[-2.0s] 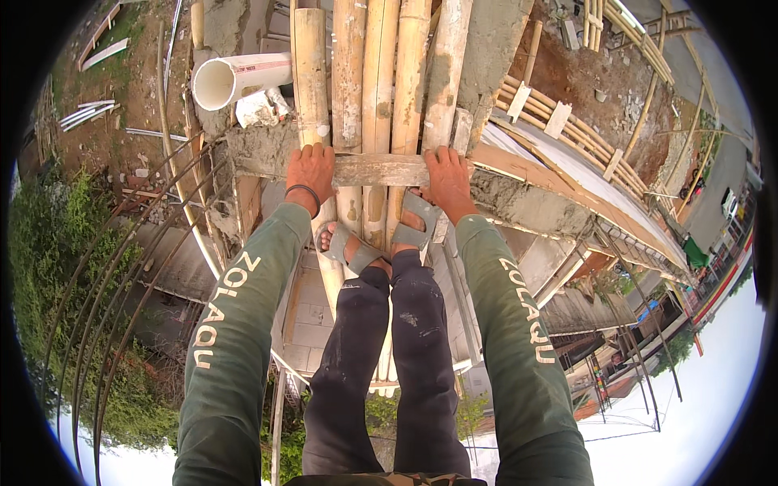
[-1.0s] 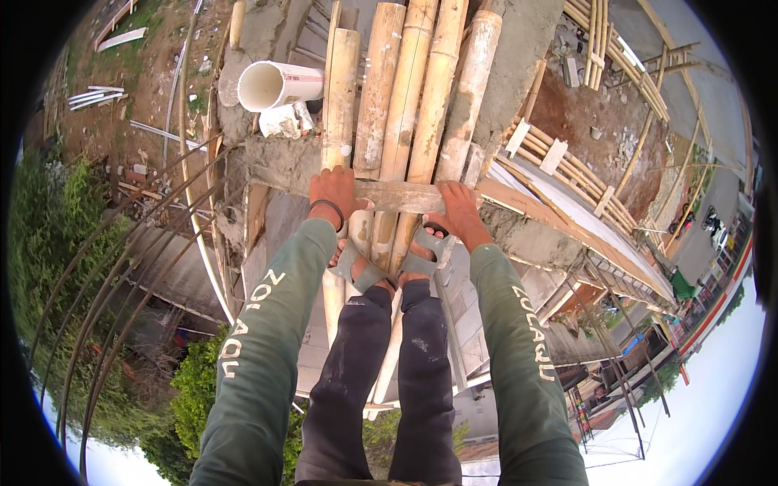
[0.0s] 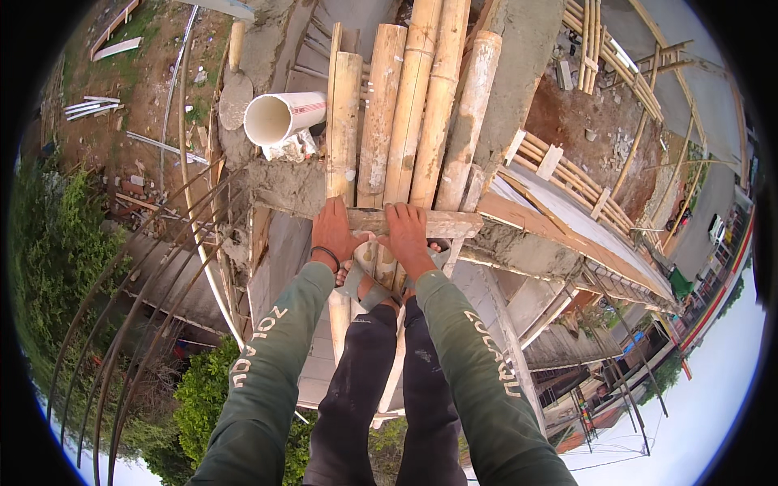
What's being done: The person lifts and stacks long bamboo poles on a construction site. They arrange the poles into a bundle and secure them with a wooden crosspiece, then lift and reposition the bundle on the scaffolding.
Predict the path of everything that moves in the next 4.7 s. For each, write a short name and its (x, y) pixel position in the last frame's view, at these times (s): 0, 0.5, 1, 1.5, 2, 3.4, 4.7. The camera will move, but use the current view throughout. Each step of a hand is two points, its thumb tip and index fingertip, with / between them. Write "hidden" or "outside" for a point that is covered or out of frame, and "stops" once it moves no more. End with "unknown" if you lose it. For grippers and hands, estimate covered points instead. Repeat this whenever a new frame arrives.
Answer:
bamboo pole bundle with wooden crosspieces: (389, 219) (389, 217) (390, 219) (395, 217) (391, 219) (398, 192) (394, 184)
left hand: (365, 227)/(341, 207) (343, 210)/(339, 216) (342, 209)/(345, 210) (340, 216)/(344, 215) (340, 213)/(343, 215) (399, 28)/(386, 17) (400, 21)/(391, 22)
right hand: (382, 240)/(388, 207) (381, 242)/(390, 208) (388, 240)/(391, 210) (383, 242)/(389, 213) (394, 239)/(408, 213) (395, 241)/(405, 219) (397, 247)/(406, 224)

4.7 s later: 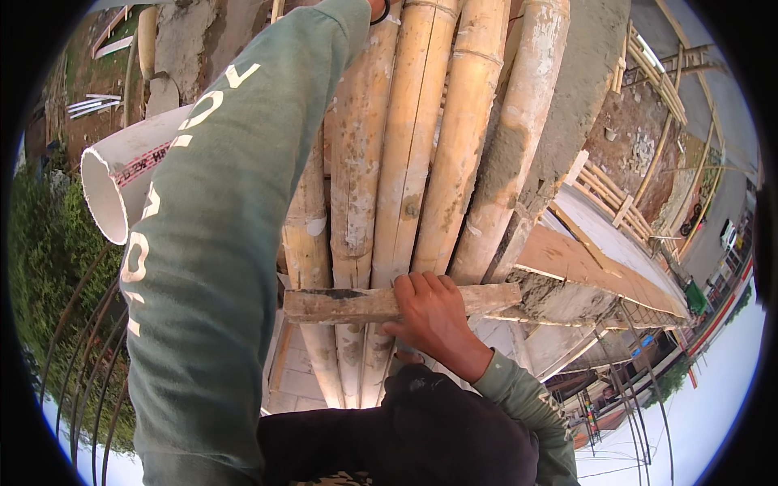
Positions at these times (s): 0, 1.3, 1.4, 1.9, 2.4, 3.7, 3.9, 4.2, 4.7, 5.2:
right hand: (393, 327)/(407, 297) (393, 327)/(409, 291) (393, 325)/(410, 288) (393, 329)/(408, 290) (389, 329)/(403, 294) (390, 327)/(403, 293) (390, 324)/(405, 291) (389, 326)/(404, 293) (389, 325)/(402, 291) (388, 317)/(387, 278)

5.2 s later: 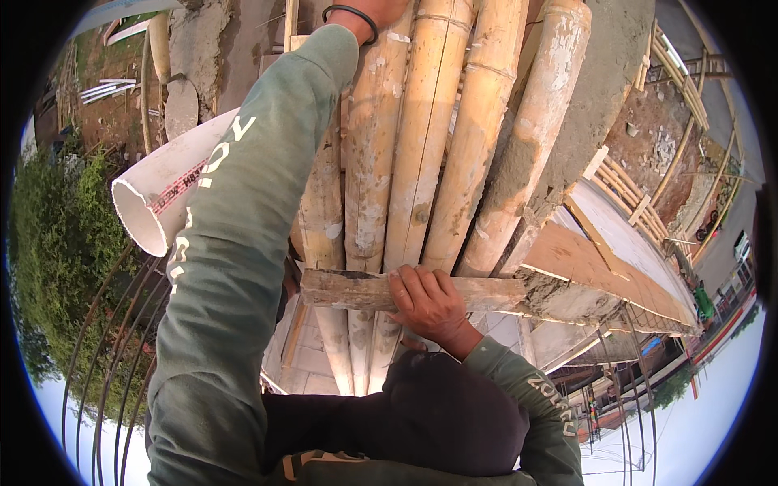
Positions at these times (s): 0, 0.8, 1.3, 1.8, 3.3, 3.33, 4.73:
bamboo pole bundle with wooden crosspieces: (395, 237) (391, 314) (412, 198) stops
left hand: outside (420, 138)/(381, 51) (259, 459)/(243, 443) (326, 474)/(329, 469) outside outside outside
right hand: (396, 309)/(398, 274) (397, 291)/(402, 260) (449, 388)/(471, 371) (494, 465)/(506, 456) outside outside outside/(289, 484)

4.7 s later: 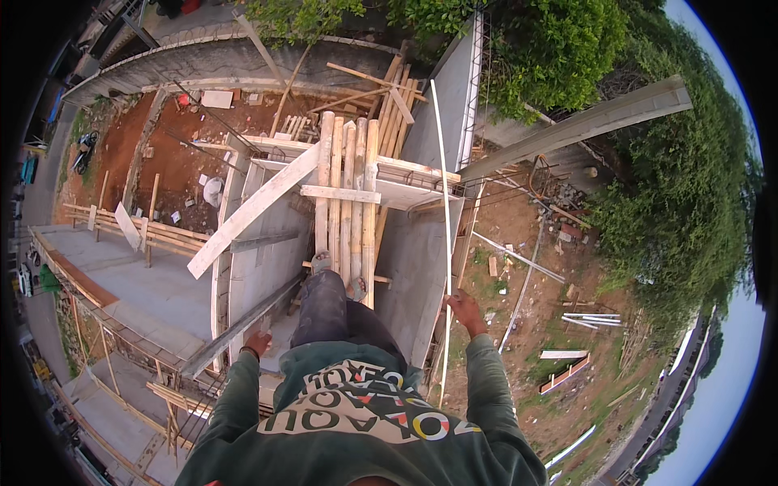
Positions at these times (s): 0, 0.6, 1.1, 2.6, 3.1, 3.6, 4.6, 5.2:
bamboo pole bundle with wooden crosspieces: (345, 243) (345, 243) (345, 243) (353, 241) (365, 235) (370, 217) (373, 224) (352, 261)
long pale flat board: (253, 207) (253, 207) (253, 207) (253, 207) (253, 207) (280, 196) (289, 175) (295, 201)
left hand: (270, 333)/(270, 338) (250, 274)/(253, 278) (253, 222)/(254, 228) (350, 203)/(339, 220) (346, 191)/(333, 199) (324, 148)/(320, 143) (307, 139)/(304, 140) (328, 170)/(327, 168)
right hand: (447, 298)/(454, 292) (493, 188)/(502, 183) (453, 268)/(456, 272) (357, 136)/(354, 132) (372, 139)/(372, 132) (372, 139)/(372, 133) (378, 136)/(377, 126) (362, 157)/(363, 161)

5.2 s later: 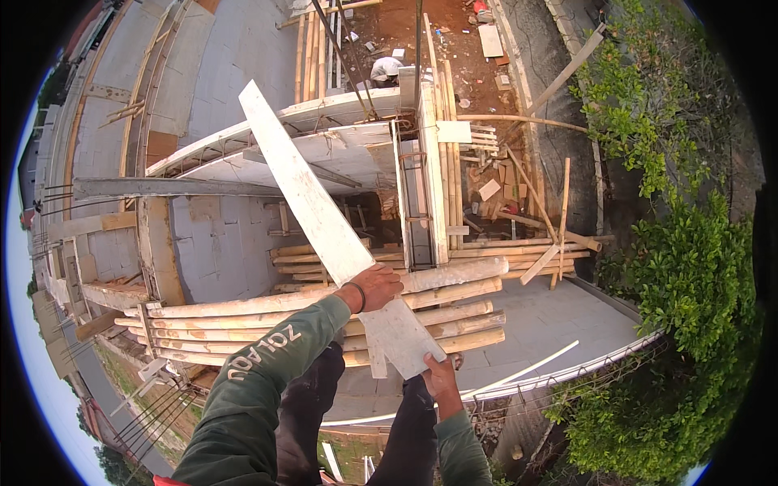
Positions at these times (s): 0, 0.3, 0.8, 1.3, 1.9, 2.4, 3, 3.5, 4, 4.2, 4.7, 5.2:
long pale flat board: (334, 237) (245, 239) (105, 376) hidden hidden hidden (468, 362) stops
left hand: (391, 296)/(395, 290) (323, 284)/(304, 254) (256, 336)/(270, 318) outside unknown
right hand: (426, 352)/(423, 344) (385, 378)/(387, 364) (342, 458)/(342, 430) outside outside outside outside (513, 461)/(501, 459) (549, 429)/(544, 434) (535, 424)/(533, 430) (398, 393)/(408, 389) (305, 348)/(328, 352)

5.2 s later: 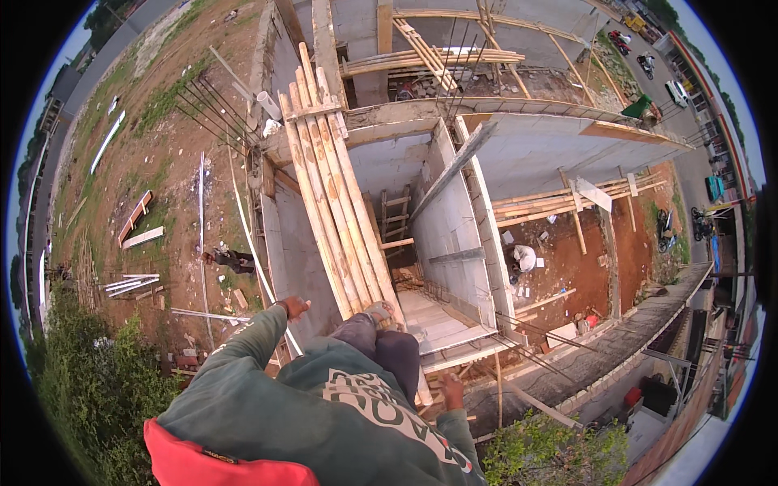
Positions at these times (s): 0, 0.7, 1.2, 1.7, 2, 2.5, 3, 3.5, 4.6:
left hand: (312, 304)/(305, 310) (298, 354)/(298, 361) (287, 344)/(291, 349) (162, 298)/(126, 303) (138, 252)/(139, 255) (303, 293)/(310, 295) (291, 298)/(301, 293) (316, 309)/(322, 304) (391, 284)/(393, 283)
right hand: (445, 372)/(441, 376) (429, 320)/(432, 328) (390, 240)/(395, 247) (338, 212)/(350, 215) (296, 169)/(307, 173) (308, 175)/(321, 173) (301, 187)/(313, 186) (277, 195)/(291, 192) (225, 341)/(227, 336)

